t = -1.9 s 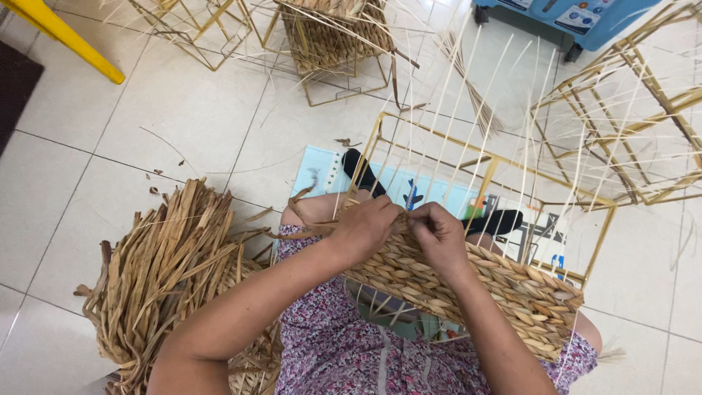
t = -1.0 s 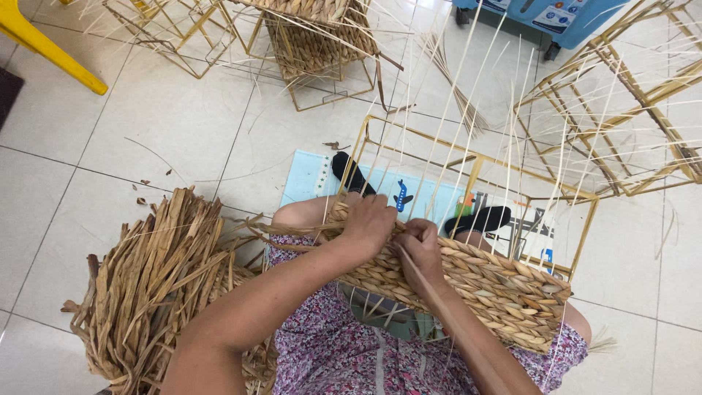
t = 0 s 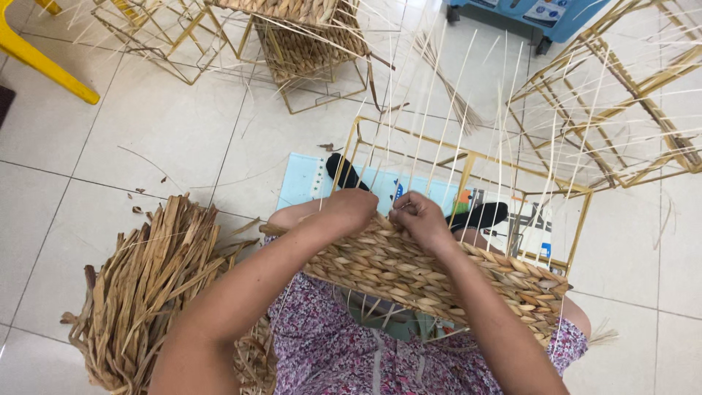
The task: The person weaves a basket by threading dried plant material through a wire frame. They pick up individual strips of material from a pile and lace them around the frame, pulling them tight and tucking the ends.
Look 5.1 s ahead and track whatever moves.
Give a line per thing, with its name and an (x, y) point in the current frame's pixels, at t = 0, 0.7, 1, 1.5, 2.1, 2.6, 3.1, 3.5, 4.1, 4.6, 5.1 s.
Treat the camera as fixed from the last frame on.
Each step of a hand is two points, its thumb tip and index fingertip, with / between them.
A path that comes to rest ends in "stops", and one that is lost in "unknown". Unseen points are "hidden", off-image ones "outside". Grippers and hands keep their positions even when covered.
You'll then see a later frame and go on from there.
long dried weaving strand: (280, 228) (343, 168) (370, 171) (329, 178) (297, 173) (291, 214) (358, 205) (306, 152) (357, 173) (311, 149) (328, 215)
left hand: (363, 215)/(363, 212) (351, 218)/(360, 204) (368, 203)/(383, 183) (375, 203)/(386, 196) (345, 211)/(354, 188) (358, 224)/(365, 208) (354, 211)/(350, 205) (339, 190)/(337, 185) (354, 186)/(354, 188) (358, 181)/(368, 156) (310, 208)/(306, 211)
right hand: (392, 213)/(395, 210) (375, 212)/(381, 210) (384, 223)/(385, 222) (378, 213)/(376, 201) (375, 216)/(373, 215) (377, 208)/(375, 212) (363, 218)/(365, 206) (365, 211)/(370, 211) (374, 213)/(377, 207) (362, 214)/(365, 205) (365, 204)/(364, 206)

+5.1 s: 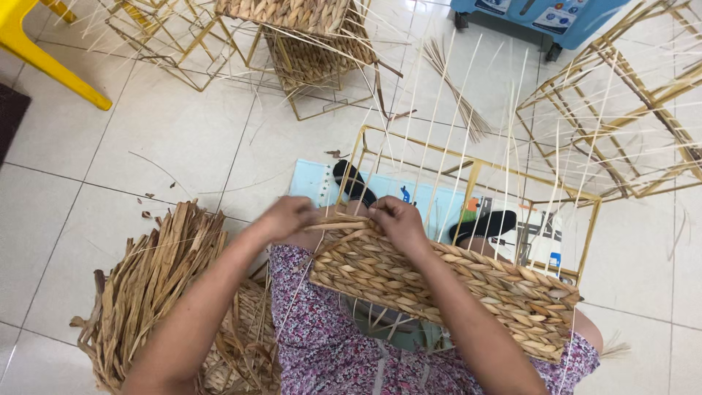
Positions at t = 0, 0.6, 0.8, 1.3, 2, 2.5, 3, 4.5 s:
long dried weaving strand: (335, 223) (311, 222) (343, 221) (280, 202) (347, 177) (308, 213) (298, 179) (301, 198)
left hand: (317, 216)/(312, 219) (276, 216)/(267, 219) (332, 226)/(325, 215) (347, 211)/(347, 204) (350, 212)/(354, 212) (361, 201)/(367, 188) (339, 207)/(350, 200) (261, 171)/(259, 161)
right hand: (371, 212)/(370, 214) (385, 172)/(391, 176) (370, 210)/(369, 212) (372, 209)/(372, 214) (365, 215)/(368, 215) (365, 226)/(363, 214) (357, 213)/(359, 209) (339, 214)/(342, 214)

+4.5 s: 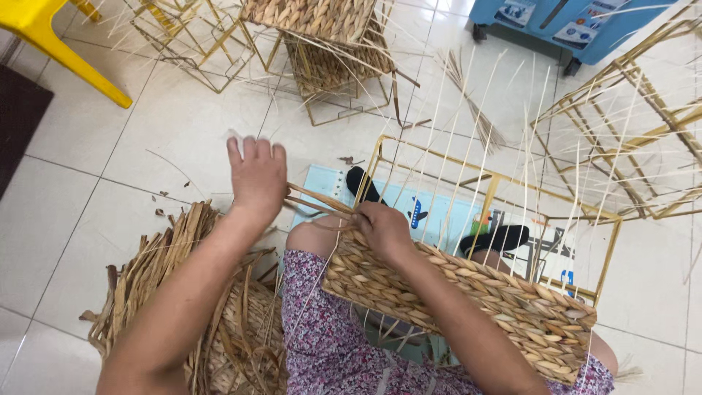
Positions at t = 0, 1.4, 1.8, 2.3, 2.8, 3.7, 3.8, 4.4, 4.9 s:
long dried weaving strand: (318, 200) (352, 194) (352, 193) (345, 217) (398, 177) (399, 227) (397, 230) (310, 202) (295, 205)
left hand: (281, 171)/(279, 161) (348, 220)/(347, 214) (342, 212)/(343, 217) (341, 214)/(337, 209) (339, 215)/(339, 213) (316, 196)/(318, 194) (320, 207)/(325, 204) (285, 194)/(290, 185) (263, 187)/(273, 190)
right hand: (355, 218)/(358, 218) (356, 223)/(362, 225) (362, 205)/(363, 202) (350, 191)/(359, 172) (396, 206)/(396, 201) (563, 245)/(596, 237) (492, 224)/(499, 214) (338, 205)/(338, 205) (287, 147)/(276, 109)

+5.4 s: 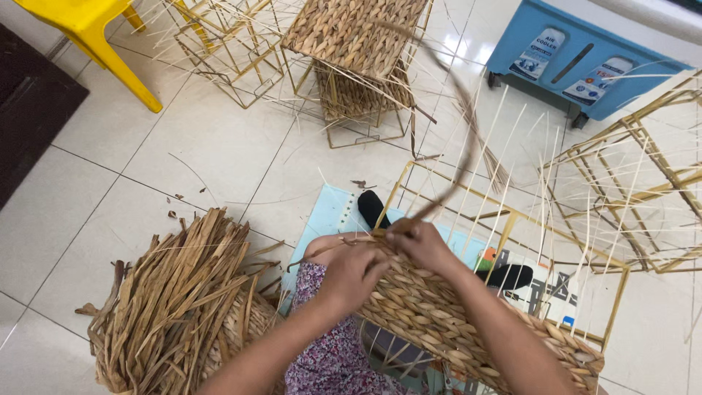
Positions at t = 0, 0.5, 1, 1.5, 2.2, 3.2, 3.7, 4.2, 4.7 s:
long dried weaving strand: (466, 159) (484, 282) (448, 335) (451, 313) (448, 307) (389, 262) (446, 194) (465, 206) (411, 250)
left hand: (389, 265)/(381, 260) (368, 233)/(364, 225) (369, 223)/(360, 224) (371, 230)/(376, 235) (373, 227)/(375, 221) (389, 228)/(388, 226) (387, 236)/(385, 227) (393, 228)/(389, 223) (394, 231)/(386, 232)
right hand: (389, 236)/(388, 236) (398, 279)/(396, 270) (398, 253)/(388, 243) (401, 242)/(383, 228) (391, 233)/(388, 226) (397, 291)/(392, 251) (401, 211)/(397, 204) (422, 220)/(430, 191) (432, 270)/(433, 260)

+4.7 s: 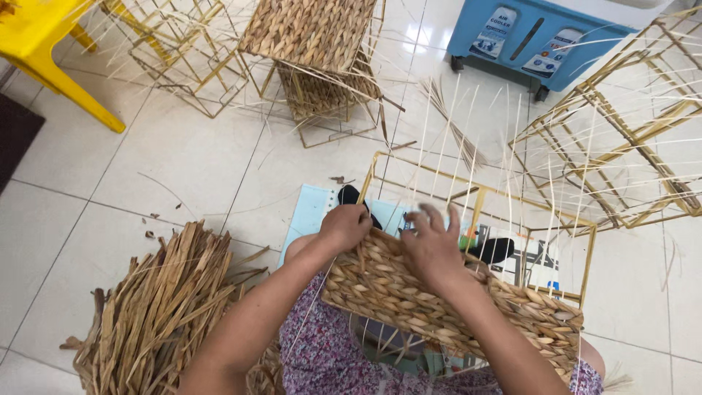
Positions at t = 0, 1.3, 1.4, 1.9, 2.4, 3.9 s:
wire basket frame with partly woven side: (457, 272) (460, 268) (461, 269) (463, 273) (454, 275) (466, 300)
long dried weaving strand: (389, 237) (400, 230) (399, 232) (394, 233) (395, 318) (395, 318)
left hand: (369, 219)/(362, 222) (385, 227)/(382, 227) (384, 220)/(381, 223) (385, 220)/(380, 220) (355, 213)/(348, 213) (348, 240)/(343, 244)
right hand: (409, 253)/(409, 242) (413, 240)/(412, 224) (415, 240)/(413, 228) (410, 249)/(404, 236) (553, 272)/(576, 266) (553, 313)/(588, 306)

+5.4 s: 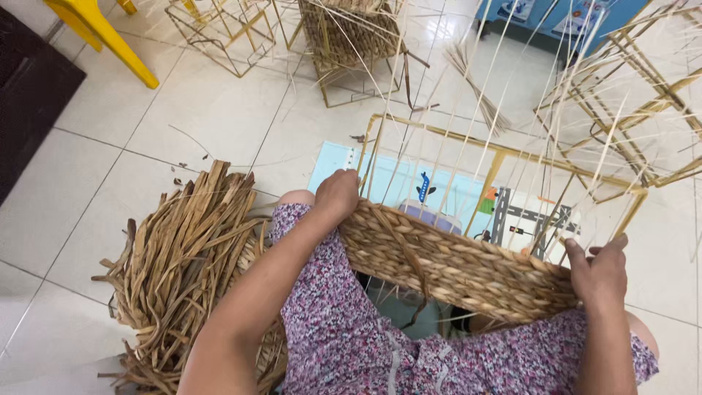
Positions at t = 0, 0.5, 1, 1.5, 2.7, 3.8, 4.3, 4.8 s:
wire basket frame with partly woven side: (477, 230) (484, 224) (483, 219) (472, 219) (506, 225) (506, 219) (504, 221) (513, 217)
long dried weaving strand: (408, 255) (408, 255) (408, 255) (408, 255) (413, 248) (401, 211) (389, 224) (355, 179)
dried plant strip: hidden hidden (257, 251) (303, 239) (571, 308) (560, 307) (559, 321) (566, 330)
left hand: (352, 180)/(353, 180) (267, 183)/(268, 184) (262, 260)/(256, 265) (332, 261)/(331, 257) (391, 201)/(393, 194) (401, 207)/(404, 204) (396, 195)/(394, 192) (407, 206)/(410, 202)
right hand: (569, 245)/(619, 241) (574, 248)/(632, 238) (586, 247)/(603, 259) (355, 304)/(351, 276) (418, 226)/(421, 219) (418, 209)/(415, 217) (402, 216)/(400, 210) (394, 223)/(384, 213)

